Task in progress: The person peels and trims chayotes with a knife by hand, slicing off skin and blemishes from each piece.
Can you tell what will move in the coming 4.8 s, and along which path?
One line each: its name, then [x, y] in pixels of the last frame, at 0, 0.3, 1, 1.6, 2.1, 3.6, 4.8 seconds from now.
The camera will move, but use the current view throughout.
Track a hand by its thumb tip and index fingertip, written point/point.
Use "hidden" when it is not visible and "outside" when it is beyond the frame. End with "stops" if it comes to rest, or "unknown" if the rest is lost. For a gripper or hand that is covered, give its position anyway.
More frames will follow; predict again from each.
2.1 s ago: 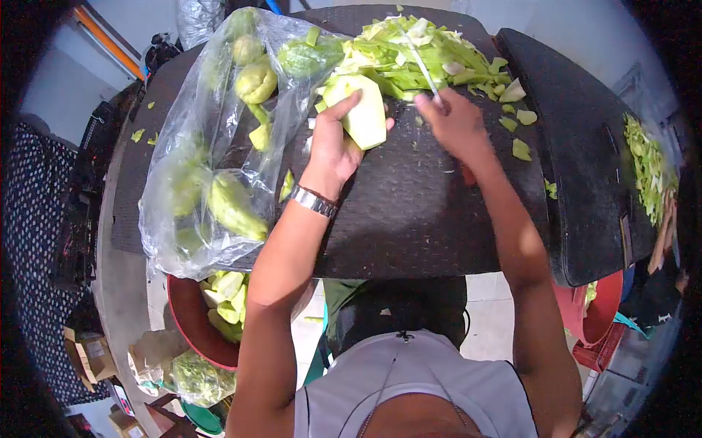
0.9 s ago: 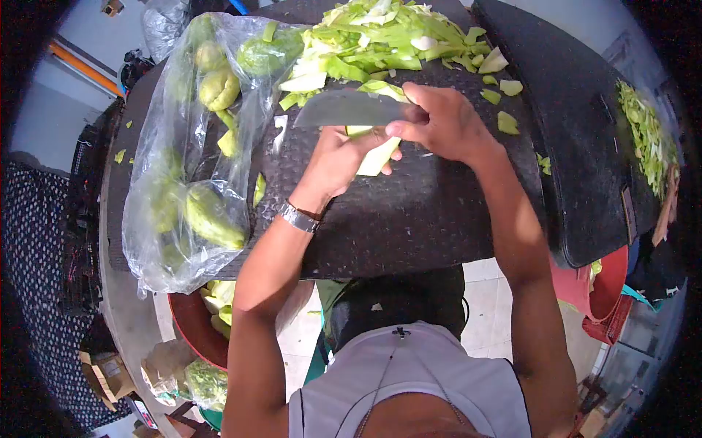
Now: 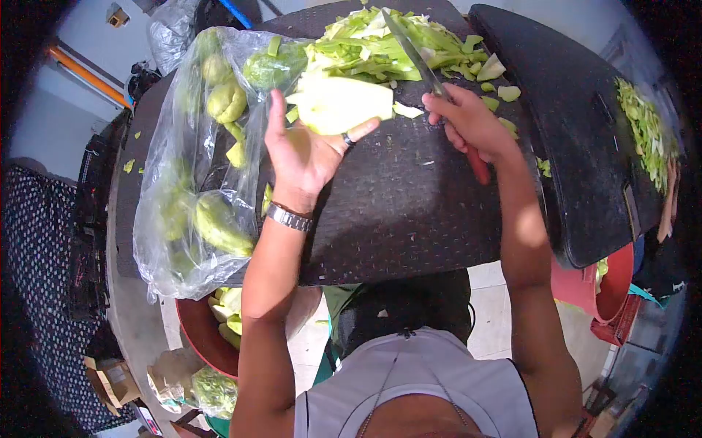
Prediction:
red-handled knife: [431, 81] [424, 82] [424, 79] [403, 161] [397, 177] [385, 166] [371, 108]
peeled chayote half: [340, 105] [368, 115] [322, 117] [327, 117] [331, 119] [354, 132] [335, 130]
left hand: [276, 91]/[334, 74] [320, 91]/[357, 91] [292, 91]/[338, 77] [291, 94]/[328, 82] [299, 94]/[329, 86] [318, 110]/[361, 103] [283, 109]/[338, 92]
right hand: [424, 99]/[433, 110] [418, 99]/[425, 115] [422, 91]/[420, 111] [407, 174]/[407, 134] [405, 197]/[404, 150] [389, 170]/[394, 134] [380, 184]/[413, 178]

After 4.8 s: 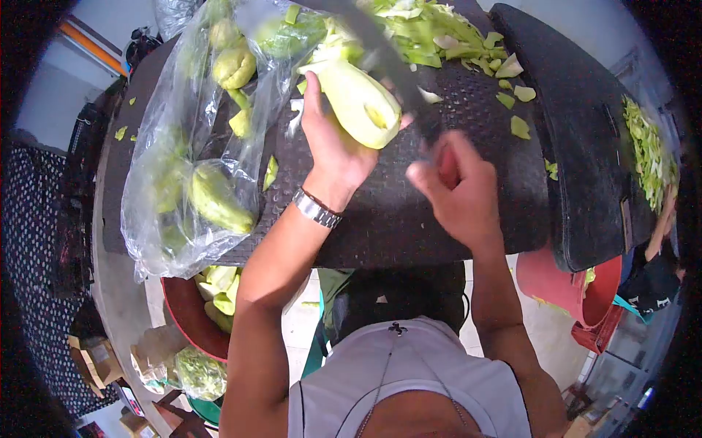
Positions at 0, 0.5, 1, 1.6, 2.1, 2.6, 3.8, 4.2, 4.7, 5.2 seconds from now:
red-handled knife: [404, 85] [363, 157] [356, 126] [372, 69] [381, 71] [380, 90] [479, 52] [497, 46] [450, 44] [432, 41]
peeled chayote half: [358, 104] [355, 107] [383, 118] [359, 90] [372, 100] [381, 108] [314, 242] hidden hidden hidden
left hand: [304, 76]/[364, 65] [309, 88]/[372, 76] [342, 103]/[391, 95] [383, 100]/[374, 66] [366, 91]/[383, 76] [365, 98]/[385, 79] [289, 269]/[331, 213] [204, 312]/[208, 303] [239, 104]/[231, 84] [231, 79]/[219, 61]
right hand: [407, 166]/[438, 163] [392, 202]/[417, 205] [387, 174]/[409, 179] [410, 85]/[423, 138] [401, 108]/[426, 124] [402, 128]/[433, 116] [446, 78]/[447, 69] [469, 71]/[464, 75] [438, 82]/[455, 92] [430, 88]/[450, 97]

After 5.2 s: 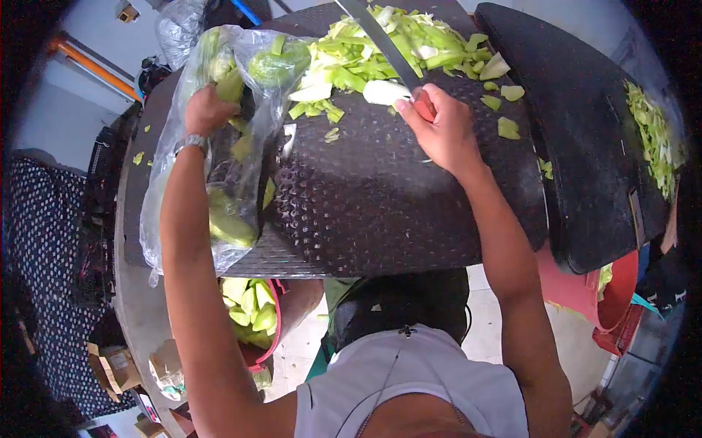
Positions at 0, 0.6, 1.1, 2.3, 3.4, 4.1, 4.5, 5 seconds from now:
red-handled knife: [395, 57] [424, 62] [430, 65] [351, 137] [417, 104] [423, 94] [419, 101] [415, 103]
whole green chayote: [228, 85] [186, 116] [175, 167] [350, 142] [332, 157] [320, 144] [329, 142] [322, 126]
left hand: [231, 109]/[219, 92] [155, 117]/[180, 101] [137, 193]/[165, 146] [373, 178]/[349, 124] [359, 184]/[332, 135] [272, 136]/[335, 112] [305, 142]/[337, 119] [312, 141]/[330, 117]
right hand: [398, 103]/[421, 108] [408, 93]/[414, 105] [413, 91]/[419, 107] [388, 151]/[420, 154] [454, 127]/[477, 154] [457, 127]/[462, 179] [456, 135]/[456, 183] [451, 146]/[456, 195]

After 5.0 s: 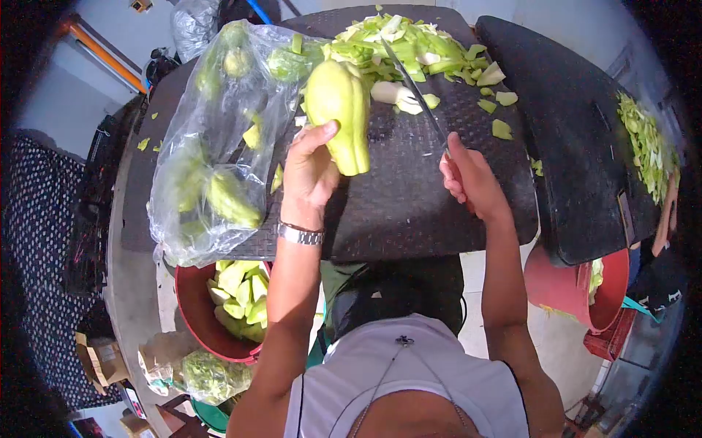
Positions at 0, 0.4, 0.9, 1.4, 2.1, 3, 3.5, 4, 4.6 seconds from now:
red-handled knife: [420, 99] [379, 158] [379, 169] [375, 177] [420, 116] [371, 198] [425, 110] [395, 144] [422, 122]
whole green chayote: [338, 113] [377, 143] [377, 163] [380, 170] [360, 175] [359, 173] [333, 142] [339, 159] [364, 168]
left hand: [332, 122]/[346, 106] [389, 169]/[375, 136] [387, 189]/[379, 159] [396, 201]/[376, 152] [378, 210]/[357, 148] [367, 218]/[356, 165] [328, 179]/[323, 130] [370, 194]/[345, 137] [390, 210]/[347, 136]
right hand: [451, 136]/[454, 182] [405, 190]/[448, 185] [407, 185]/[450, 177] [408, 199]/[442, 185] [433, 131]/[458, 159] [411, 211]/[452, 190] [452, 133]/[472, 164] [424, 175]/[459, 181] [438, 144]/[468, 154]

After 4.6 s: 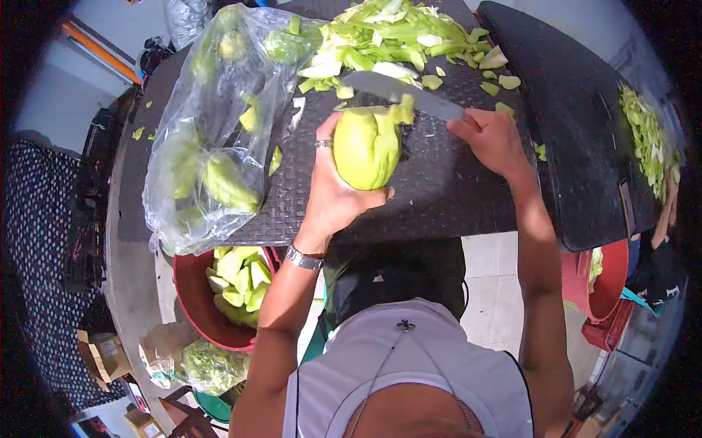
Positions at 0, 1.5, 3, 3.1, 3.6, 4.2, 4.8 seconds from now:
red-handled knife: [426, 102] [411, 135] [366, 152] [366, 147] [396, 94] [367, 141] [448, 100]
whole green chayote: [366, 148] [344, 163] [350, 172] [347, 168] [348, 160] [352, 170] [333, 178]
left hand: [394, 191]/[348, 114] [362, 182]/[350, 148] [384, 192]/[353, 153] [382, 196]/[353, 150] [373, 200]/[355, 147] [383, 199]/[360, 153] [286, 150]/[339, 136]
right hand: [443, 124]/[472, 136] [420, 173]/[449, 164] [397, 173]/[422, 175] [396, 168]/[423, 174] [423, 112]/[445, 153] [389, 170]/[423, 174] [462, 127]/[432, 171]

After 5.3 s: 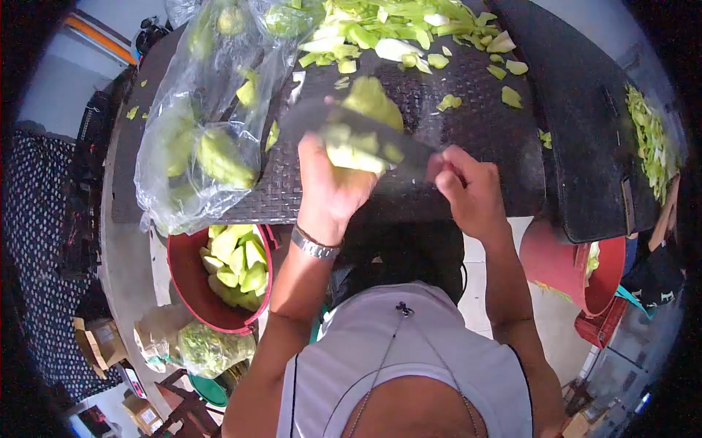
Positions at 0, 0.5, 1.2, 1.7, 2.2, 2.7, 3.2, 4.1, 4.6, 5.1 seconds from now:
red-handled knife: [384, 142] [376, 186] [367, 185] [394, 166] [383, 160] [358, 175] [396, 118] [368, 118] [407, 60] [382, 88]
whole green chayote: [364, 126] [380, 131] [376, 135] [367, 128] [357, 125] [383, 128] [365, 134] [372, 129] [362, 129] [344, 111]
left hand: [310, 108]/[359, 95] [349, 111]/[387, 110] [344, 114]/[387, 114] [324, 121]/[359, 112] [315, 125]/[344, 114] [329, 128]/[372, 114] [326, 122]/[361, 113] [337, 122]/[368, 111] [321, 118]/[372, 105] [300, 96]/[347, 86]
right hand: [431, 170]/[441, 173] [400, 218]/[446, 193] [392, 215]/[438, 193] [420, 190]/[457, 175] [410, 183]/[445, 170] [397, 193]/[438, 172] [426, 139]/[449, 149] [407, 142]/[436, 146] [429, 77]/[449, 91] [399, 121]/[432, 133]

